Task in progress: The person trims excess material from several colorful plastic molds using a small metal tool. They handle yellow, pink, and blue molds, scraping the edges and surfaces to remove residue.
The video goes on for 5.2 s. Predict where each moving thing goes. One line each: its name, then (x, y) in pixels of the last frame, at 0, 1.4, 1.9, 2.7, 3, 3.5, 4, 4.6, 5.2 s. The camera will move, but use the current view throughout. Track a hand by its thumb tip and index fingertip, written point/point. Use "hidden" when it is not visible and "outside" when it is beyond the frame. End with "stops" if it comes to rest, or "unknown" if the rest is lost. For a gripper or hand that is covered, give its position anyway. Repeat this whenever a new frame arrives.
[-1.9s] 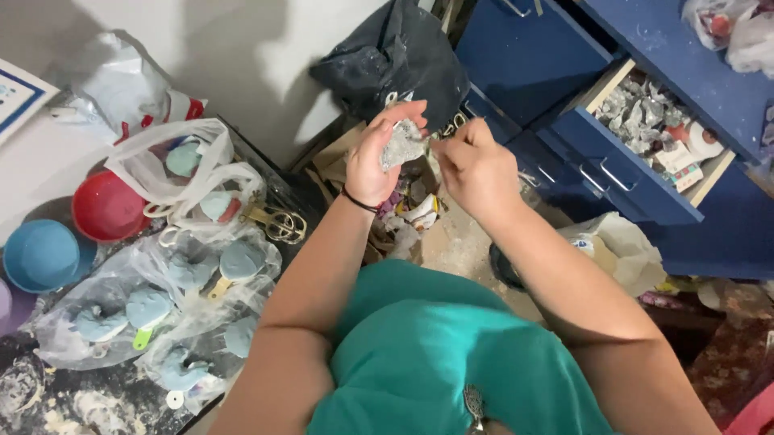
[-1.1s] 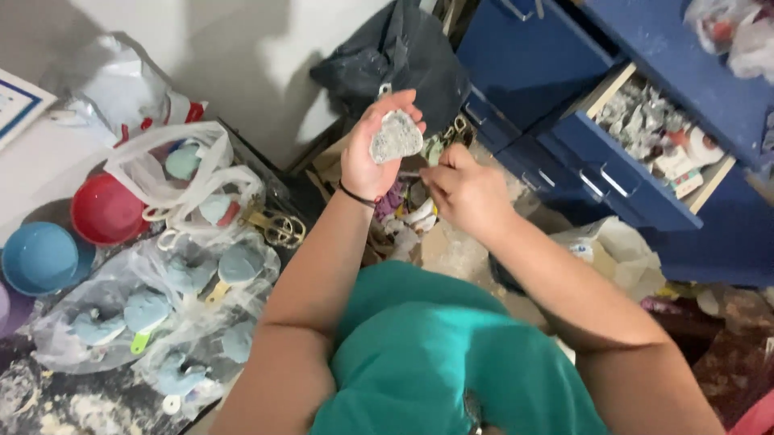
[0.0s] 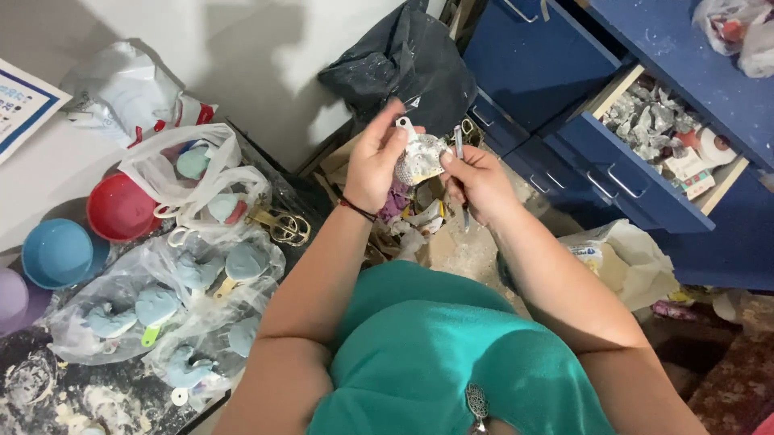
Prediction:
perforated metal impression tray: (420, 157) (379, 126) (440, 198) hidden hidden hidden hidden hidden hidden
small metal knife: (461, 169) (416, 185) (501, 197) (620, 214) (617, 218) (641, 178) (575, 176) (557, 175) (468, 233)
blue drawer of metal trays: (653, 147) (653, 147) (653, 147) (653, 147) (653, 147) (656, 133) (639, 126) (639, 126) hidden
blue drawer with pink packet: (617, 184) (617, 184) (617, 184) (617, 184) (617, 184) (617, 184) (617, 150) (601, 155) hidden
left hand: (397, 130)/(392, 100) (377, 138)/(360, 126) (430, 199)/(425, 199) (431, 202)/(420, 188) (429, 205)/(422, 190) (455, 216)/(446, 204) (481, 215)/(468, 209) (502, 226)/(485, 218) (408, 347)/(392, 336)
right hand: (444, 155)/(446, 164) (412, 192)/(428, 156) (453, 176)/(461, 184) (642, 184)/(627, 201) (638, 208)/(637, 201) (672, 166)/(672, 175) (584, 188)/(568, 189) (580, 177)/(580, 178) (465, 210)/(499, 213)

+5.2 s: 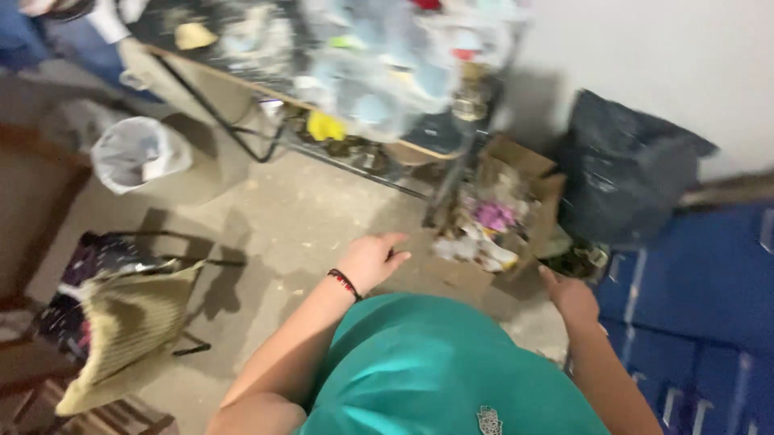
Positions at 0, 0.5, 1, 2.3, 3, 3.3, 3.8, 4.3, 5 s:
small metal knife: (503, 296) (394, 209) (279, 20) hidden hidden hidden (287, 39) stops
yellow dental cast: (193, 36) (193, 36) (193, 36) outside outside hidden hidden hidden hidden
light blue dental cast: (246, 36) (246, 36) (246, 36) outside outside hidden hidden hidden hidden
light blue U-shaped dental cast: (323, 4) (323, 4) (323, 4) (323, 4) (323, 4) (323, 4) (323, 4) (343, 20) outside
tray with white dental impression: hidden hidden hidden hidden hidden hidden (338, 24) (344, 34) outside
left hand: (404, 254)/(403, 239) (201, 274)/(200, 261) (189, 136)/(186, 126) outside outside (2, 87)/(5, 72) (201, 44)/(212, 33) (335, 36)/(356, 22) outside
right hand: (540, 268)/(551, 305) (394, 222)/(399, 208) (270, 46)/(279, 29) outside outside (132, 47)/(151, 62) (289, 72)/(292, 66) (276, 56)/(279, 53) (301, 13)/outside

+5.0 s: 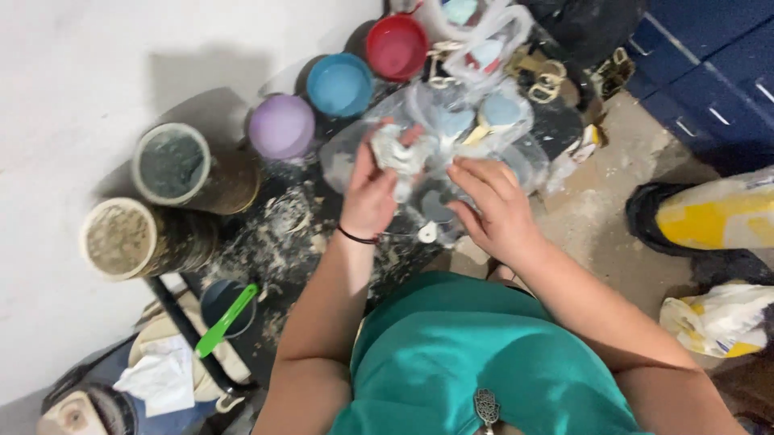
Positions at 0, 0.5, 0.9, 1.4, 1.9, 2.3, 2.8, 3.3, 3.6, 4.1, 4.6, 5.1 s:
light blue U-shaped dental cast: (399, 151) (692, 74) outside (749, 33) (748, 24) (748, 10) (727, 27) (748, 14) (662, 76) (361, 374) outside outside
tray with white dental impression: (397, 147) (675, 69) (766, 34) outside hidden hidden hidden (728, 47) (660, 71) (365, 265) (336, 282) (334, 279)
left hand: (400, 172)/(384, 128) (684, 108)/(655, 50) outside/(749, 9) (735, 69)/outside (723, 58)/outside (755, 36)/outside (713, 51)/outside (740, 39)/outside (660, 96)/(638, 38) (388, 359)/(324, 348) outside outside
right hand: (449, 201)/(448, 169) (729, 64)/(711, 59) outside outside (773, 28)/(764, 52) outside/(763, 34) outside/(758, 19) (758, 17)/(737, 24) (676, 45)/(662, 39) (378, 248)/(375, 248) (330, 264)/(327, 276) outside

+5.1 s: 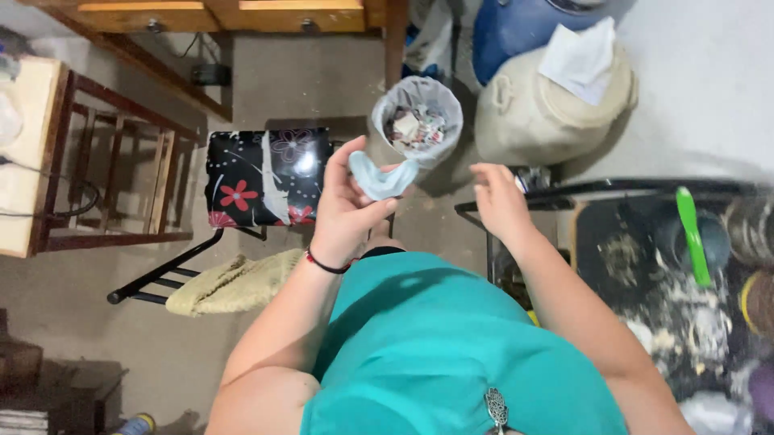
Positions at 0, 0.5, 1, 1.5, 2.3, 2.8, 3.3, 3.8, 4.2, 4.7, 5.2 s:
light blue U-shaped dental cast: (381, 180) (252, 110) (247, 104) (241, 109) (366, 34) (719, 431) outside outside outside outside outside
wooden tool drawer: (302, 17) (302, 17) (311, 47) (318, 63) (318, 63) (318, 63) hidden hidden hidden hidden hidden
metal cutting pliers: hidden hidden (299, 41) (300, 66) (480, 43) outside outside outside outside outside outside
left hand: (396, 204)/(362, 142) (271, 122)/(223, 86) (266, 115)/(223, 86) (260, 118)/(216, 93) (372, 58)/outside outside outside outside outside outside outside
right hand: (481, 188)/(474, 171) (316, 57)/(308, 32) (314, 118)/(310, 98) (300, 88)/(316, 99) (461, 55)/(459, 72) outside outside outside outside outside outside

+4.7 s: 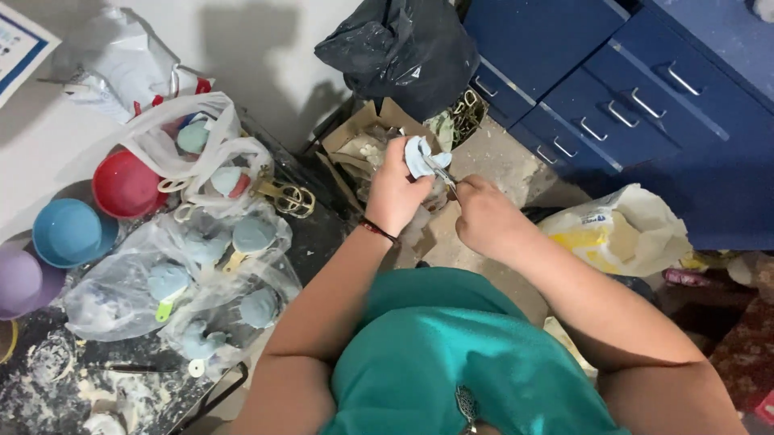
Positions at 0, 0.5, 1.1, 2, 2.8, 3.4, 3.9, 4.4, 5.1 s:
light blue U-shaped dental cast: (423, 158) (443, 147) (458, 153) (448, 150) (440, 143) (444, 141) (444, 144) (442, 142) (446, 136)
metal cutting pliers: (444, 176) (484, 141) (485, 152) (476, 150) (482, 116) (481, 138) (481, 145) (477, 132) (460, 92)
left hand: (431, 174)/(414, 140) (451, 165)/(442, 111) (465, 172)/(463, 112) (465, 173)/(452, 114) (444, 161)/(445, 104) (457, 159)/(448, 102) (457, 164)/(445, 107) (451, 162)/(440, 109) (448, 147)/(432, 137)
right hand: (464, 215)/(459, 197) (520, 158)/(499, 143) (519, 160)/(496, 149) (497, 151)/(491, 146) (521, 124)/(504, 114) (510, 152)/(500, 142) (514, 154)/(503, 150) (516, 151)/(505, 154) (452, 123)/(461, 124)

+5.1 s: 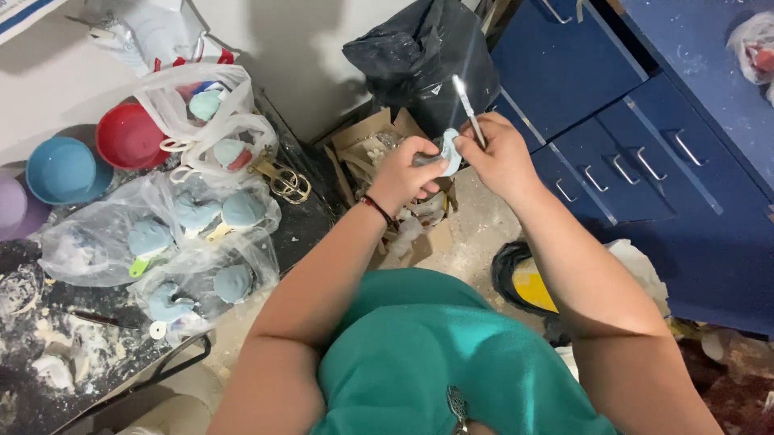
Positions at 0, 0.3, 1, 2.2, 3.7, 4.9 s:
light blue U-shaped dental cast: (449, 152) (441, 162) (423, 139) (410, 152) (411, 181) (427, 190)
metal cutting pliers: (469, 112) (454, 124) (454, 181) (434, 175) (436, 186) (482, 178)
left hand: (448, 163)/(435, 151) (437, 161)/(441, 168) (428, 143)/(424, 146) (413, 156)/(413, 152) (412, 190)/(419, 194) (423, 204)/(420, 176)
right hand: (456, 141)/(465, 143) (454, 138)/(462, 154) (451, 216)/(437, 171) (441, 214)/(420, 188) (451, 220)/(438, 206) (505, 203)/(495, 184)

